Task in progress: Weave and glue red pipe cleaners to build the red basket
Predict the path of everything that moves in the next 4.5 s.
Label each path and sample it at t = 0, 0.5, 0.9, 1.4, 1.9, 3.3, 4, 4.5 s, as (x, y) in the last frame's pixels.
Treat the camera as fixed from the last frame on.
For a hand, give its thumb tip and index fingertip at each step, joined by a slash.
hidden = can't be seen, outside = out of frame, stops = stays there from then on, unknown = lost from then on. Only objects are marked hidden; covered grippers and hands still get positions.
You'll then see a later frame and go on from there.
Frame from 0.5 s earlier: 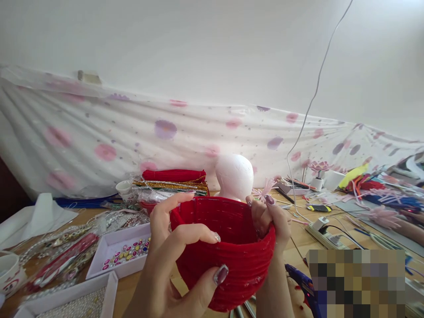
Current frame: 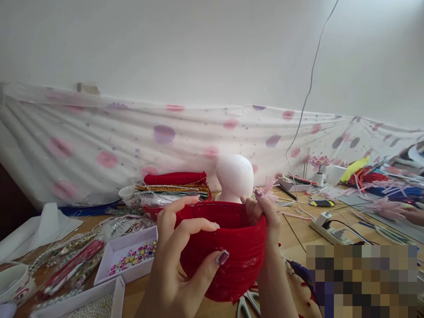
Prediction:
red pipe cleaner basket: (222, 249) (223, 223) (214, 223) (215, 220) (217, 221) (224, 221) (221, 229) (221, 234)
left hand: (218, 243)/(213, 226) (162, 213)/(166, 216) (210, 219)/(205, 199) (192, 206)/(193, 206) (182, 201)/(185, 211) (186, 213)/(185, 203) (205, 218)/(211, 222) (162, 206)/(169, 222)
right hand: (256, 191)/(262, 225) (253, 187)/(249, 192) (243, 186)/(243, 193) (246, 186)/(250, 212) (250, 187)/(252, 214) (245, 193)/(253, 224) (237, 196)/(250, 226) (238, 195)/(254, 224)

